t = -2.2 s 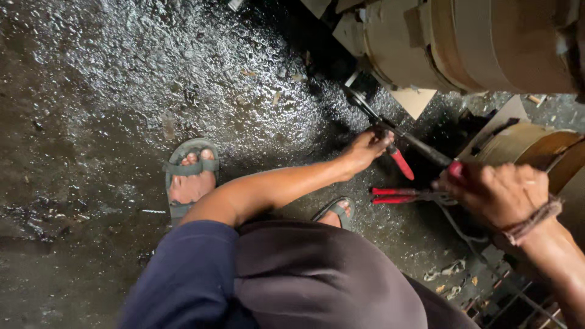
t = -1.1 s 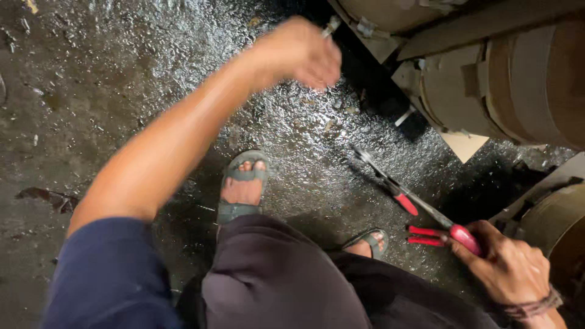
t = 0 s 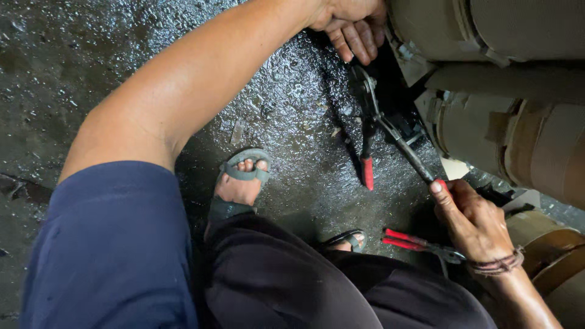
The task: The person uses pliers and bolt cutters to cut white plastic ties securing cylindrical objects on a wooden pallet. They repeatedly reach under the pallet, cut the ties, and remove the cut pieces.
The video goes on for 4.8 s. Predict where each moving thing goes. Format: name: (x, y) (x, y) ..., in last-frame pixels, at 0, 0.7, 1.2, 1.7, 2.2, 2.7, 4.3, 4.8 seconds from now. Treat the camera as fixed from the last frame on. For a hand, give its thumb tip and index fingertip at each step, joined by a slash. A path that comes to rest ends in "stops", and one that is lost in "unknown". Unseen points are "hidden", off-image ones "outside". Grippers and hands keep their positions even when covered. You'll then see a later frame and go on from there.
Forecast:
large red-handled bolt cutters: (381, 126) (380, 121) (383, 122) (392, 122) (377, 124) (368, 122) (340, 143) (338, 142)
left hand: (383, 26)/(377, 44) (386, 30)/(380, 47) (371, 162)/(357, 146) (385, 143)/(373, 143) (372, 145)/(366, 148) (365, 138)/(362, 142) unknown
right hand: (437, 188)/(445, 200) (434, 185)/(441, 197) (437, 185)/(436, 202) (448, 190)/(473, 185) (403, 190)/(428, 191) (376, 175)/(396, 176) (428, 223)/(407, 189) (426, 219)/(400, 191)

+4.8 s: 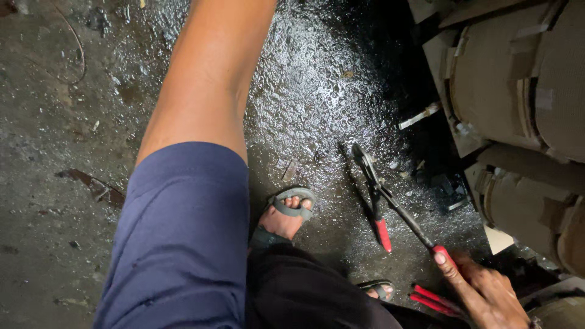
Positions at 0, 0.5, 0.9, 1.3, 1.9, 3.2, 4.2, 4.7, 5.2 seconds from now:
large red-handled bolt cutters: (380, 192) (384, 212) (394, 235) (396, 212) (377, 187) (421, 206) (421, 206) (411, 206) (376, 207)
red-handled pliers: (441, 302) (441, 302) (441, 302) (441, 302) (441, 302) (382, 171) (359, 232) (400, 253) (385, 230)
right hand: (467, 288)/(442, 255) (429, 304)/(448, 289) outside (360, 250)/(369, 251) (441, 295)/(444, 318) (368, 190)/(366, 181) (368, 263)/(374, 239) (388, 272)/(392, 266) (384, 248)/(387, 240)

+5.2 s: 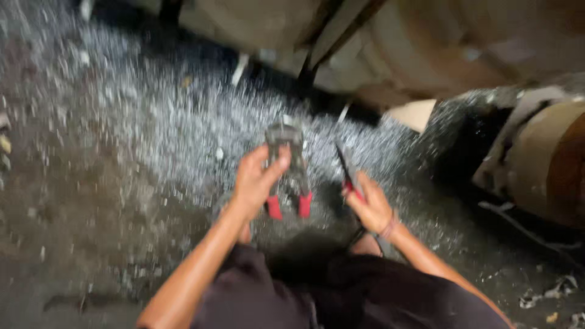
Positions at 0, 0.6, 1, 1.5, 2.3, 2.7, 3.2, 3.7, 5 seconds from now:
large red-handled bolt cutters: (287, 166) (427, 195) (326, 208) (313, 191) hidden hidden hidden hidden hidden
red-handled pliers: (350, 178) (470, 165) (368, 195) (306, 191) outside outside outside hidden hidden
left hand: (288, 163)/(292, 157) (411, 220)/(452, 162) (287, 195)/(283, 146) (252, 146)/(244, 149) unknown
right hand: (343, 195)/(344, 186) (414, 229)/(439, 195) (368, 201)/(346, 197) (316, 230)/(316, 191) outside outside unknown

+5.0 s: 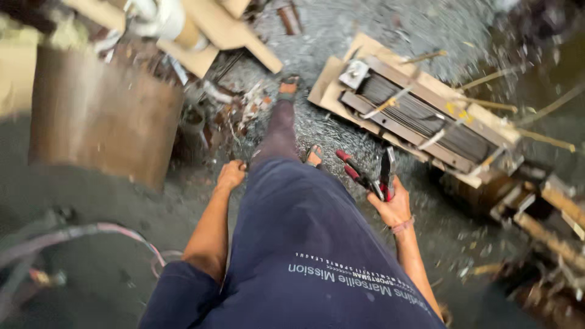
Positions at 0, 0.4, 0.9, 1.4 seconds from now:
large red-handled bolt cutters: (363, 178) (362, 182) (359, 204) (408, 162)
red-handled pliers: (388, 181) (387, 200) (382, 238) (435, 218)
left hand: (247, 160)/(245, 160) (250, 56)/(251, 58) (269, 49)/(267, 47) outside
right hand: (369, 195)/(380, 183) (364, 195)/(378, 191) (367, 219)/(377, 222) (411, 183)/(428, 196)

